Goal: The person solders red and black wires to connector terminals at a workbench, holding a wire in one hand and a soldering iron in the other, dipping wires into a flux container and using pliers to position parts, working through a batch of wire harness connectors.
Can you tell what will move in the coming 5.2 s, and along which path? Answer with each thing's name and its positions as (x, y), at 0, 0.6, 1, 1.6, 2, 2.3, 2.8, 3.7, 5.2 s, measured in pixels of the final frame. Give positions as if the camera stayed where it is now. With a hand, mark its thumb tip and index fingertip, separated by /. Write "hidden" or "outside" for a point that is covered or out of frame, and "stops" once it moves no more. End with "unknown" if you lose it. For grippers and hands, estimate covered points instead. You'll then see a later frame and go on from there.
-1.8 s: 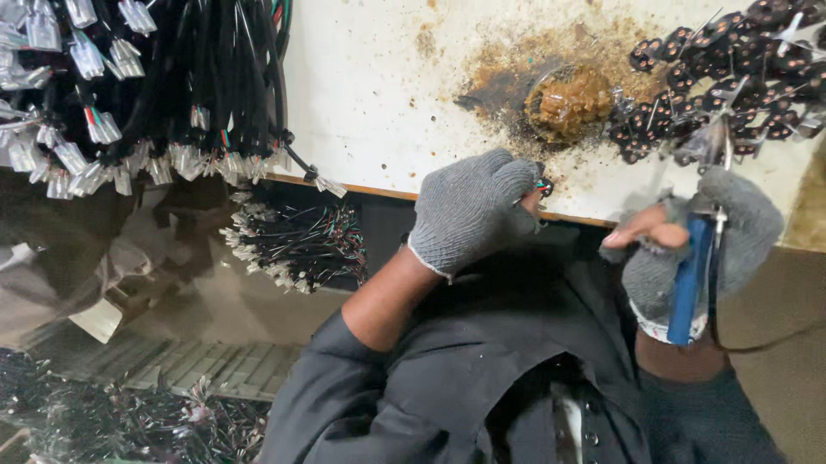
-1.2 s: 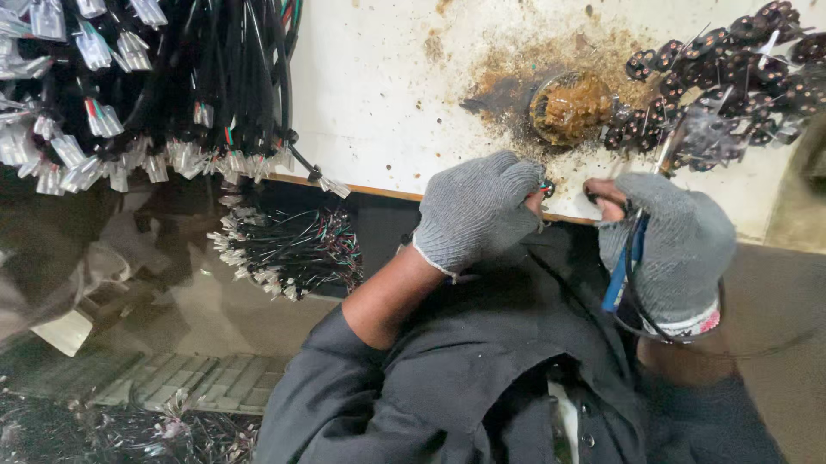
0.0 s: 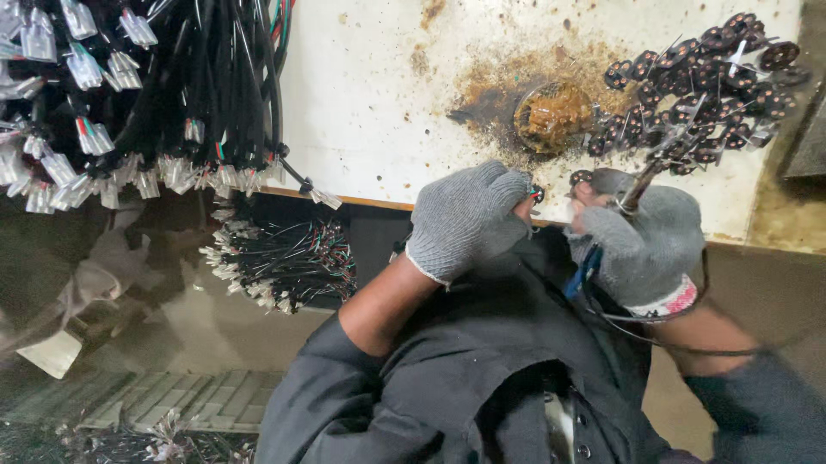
blue-handled soldering iron: (617, 226) (634, 233) (641, 229) (621, 196) (618, 198) (618, 203) (651, 239) (646, 277) (630, 265)
black cable with round switch and clear plug: (484, 217) (496, 225) (442, 246) outside outside outside outside outside hidden
black cable with colored wires and clear plug: hidden hidden hidden hidden (245, 68) (246, 67) (480, 241) (483, 271) (479, 262)
left hand: (532, 199)/(515, 199) (544, 231)/(537, 206) (430, 263)/(432, 250) (583, 317)/(608, 295) (284, 96)/(252, 83) (260, 103)/(241, 104) (442, 266)/(436, 269) (527, 261)/(523, 252) (534, 270)/(527, 262)
right hand: (576, 201)/(578, 206) (556, 230)/(574, 192) (556, 245)/(583, 195) (577, 215)/(574, 189) (570, 185)/(589, 181) (555, 189)/(587, 182) (568, 243)/(604, 209) (559, 258)/(583, 255) (547, 264)/(567, 254)

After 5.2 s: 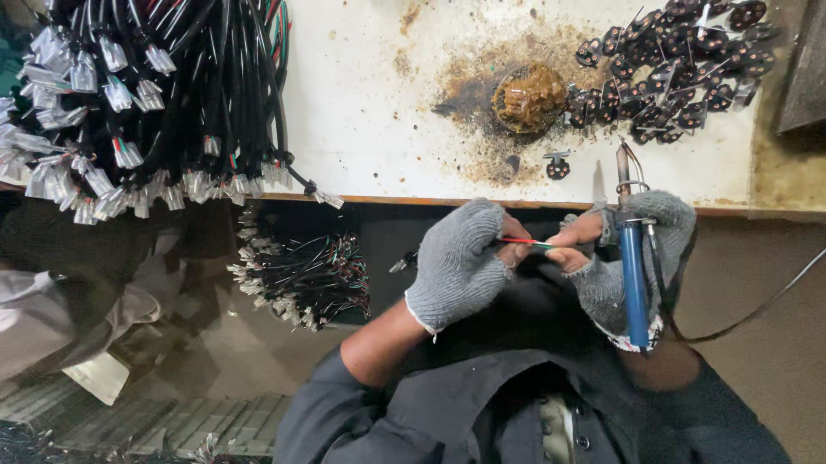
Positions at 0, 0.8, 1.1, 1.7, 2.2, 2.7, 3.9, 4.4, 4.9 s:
blue-handled soldering iron: (630, 238) (615, 230) (629, 221) (625, 189) (600, 196) (610, 229) (604, 287) (613, 277) (603, 280)
black cable with colored wires and clear plug: (475, 245) (474, 245) (474, 234) (441, 170) (438, 184) (460, 208) stops
round black switch with copper terminals: (558, 168) (558, 168) (558, 168) (556, 171) (548, 175) (541, 175) stops
left hand: (529, 249)/(522, 241) (515, 262)/(523, 243) (524, 240)/(510, 232) (503, 137)/(480, 142) (503, 150)/(485, 153) (524, 199)/(521, 189) (530, 203)/(516, 190) stops
right hand: (547, 247)/(566, 235) (547, 255)/(577, 226) (555, 232)/(610, 194) (552, 176)/(580, 182) (535, 186)/(559, 174) (575, 235)/(597, 197) (576, 265)/(570, 248) (587, 260)/(579, 245) (577, 255)/(574, 248)

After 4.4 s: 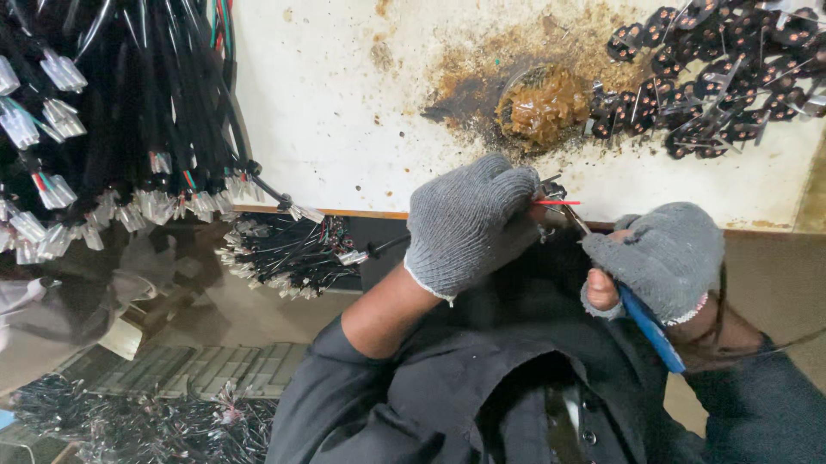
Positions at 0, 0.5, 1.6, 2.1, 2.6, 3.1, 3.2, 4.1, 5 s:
blue-handled soldering iron: (622, 286) (611, 288) (639, 211) (648, 208) (652, 218) (677, 219) (688, 218) (633, 232) (642, 212)
black cable with colored wires and clear plug: (452, 224) (451, 225) (451, 223) (458, 219) (475, 233) (469, 230) (471, 229) (471, 230) (424, 165)
round black switch with copper terminals: (551, 193) (551, 193) (554, 190) (549, 186) (560, 194) (552, 201) (553, 198) (545, 175) (459, 68)
left hand: (538, 219)/(522, 203) (538, 217)/(524, 200) (539, 214)/(526, 199) (539, 210)/(528, 193) (539, 234)/(527, 223) (522, 233)/(514, 221) (519, 230)/(513, 220) (526, 237)/(530, 222) (482, 149)/(469, 148)
right hand: (596, 264)/(588, 248) (585, 256)/(582, 252) (567, 203)/(584, 189) (560, 216)/(614, 193) (561, 229)/(591, 212) (582, 212)/(596, 204) (598, 205)/(591, 188) (563, 218)/(570, 221) (558, 196)/(573, 190)

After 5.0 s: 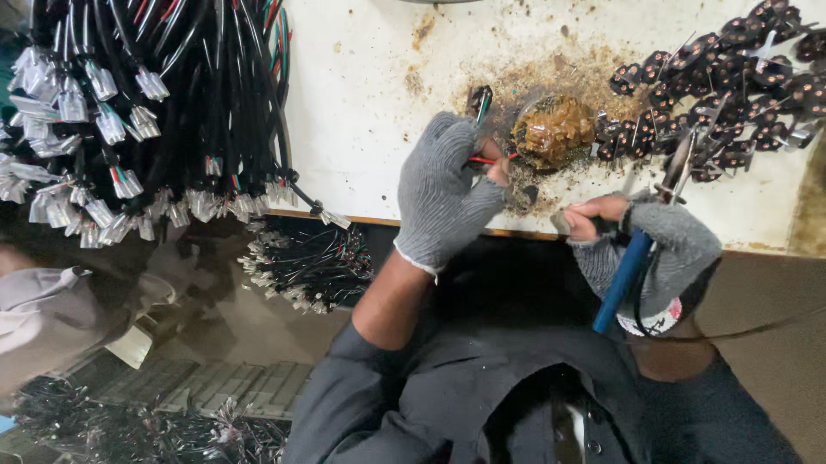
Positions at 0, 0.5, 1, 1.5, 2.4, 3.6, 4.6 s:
blue-handled soldering iron: (645, 232) (648, 236) (646, 236) (648, 235) (602, 240) (604, 280) (595, 309)
black cable with colored wires and clear plug: (445, 180) (446, 178) (447, 179) (448, 179) (487, 271) (477, 240) (475, 235)
round black switch with copper terminals: (481, 98) (482, 101) (484, 106) (485, 107) (561, 247) (535, 210) (534, 206)
left hand: (499, 169)/(487, 167) (504, 160)/(490, 156) (505, 161)/(491, 157) (504, 162)/(490, 158) (530, 289)/(525, 271) (528, 216)/(515, 213) (528, 226)/(520, 210)
right hand: (567, 215)/(582, 210) (574, 225)/(585, 220) (570, 220)/(592, 223) (569, 216)/(611, 214) (556, 247)/(555, 225) (550, 281)/(578, 234) (570, 286)/(561, 268)

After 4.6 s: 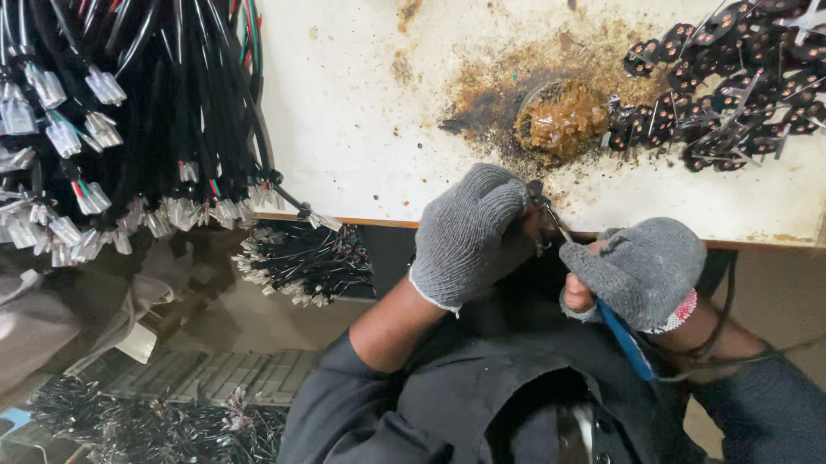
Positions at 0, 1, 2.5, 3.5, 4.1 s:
blue-handled soldering iron: (604, 303) (599, 291) (695, 227) (650, 242) (631, 231)
round black switch with copper terminals: (538, 200) (539, 202) (543, 202) (543, 202) (563, 209)
round black switch with copper terminals: hidden hidden (614, 191) (609, 184) (590, 173)
left hand: (532, 221)/(523, 205) (534, 215)/(520, 202) (538, 208)/(526, 206) (534, 210)/(527, 201) (563, 228)/(538, 212)
right hand: (576, 279)/(567, 260) (562, 254)/(579, 277) (624, 206)/(639, 185) (613, 233)/(600, 228) (565, 240)/(589, 207)

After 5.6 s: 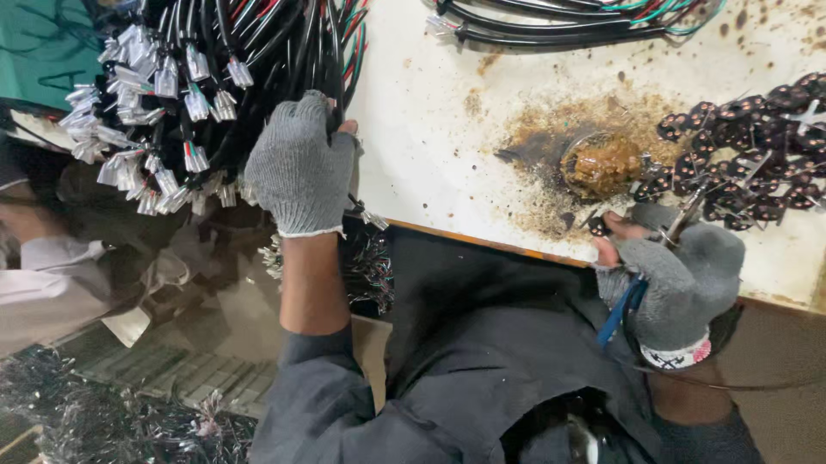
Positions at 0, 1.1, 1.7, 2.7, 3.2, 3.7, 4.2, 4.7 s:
blue-handled soldering iron: (649, 264) (629, 263) (646, 261) (636, 264) (616, 291) (625, 269) (655, 260) (645, 261)
right hand: (599, 237)/(628, 244) (604, 235)/(619, 222) (599, 234)/(635, 231) (599, 241)/(619, 222) (603, 245)/(606, 234) (606, 244)/(613, 232) (591, 242)/(621, 225) (580, 240)/(617, 233)

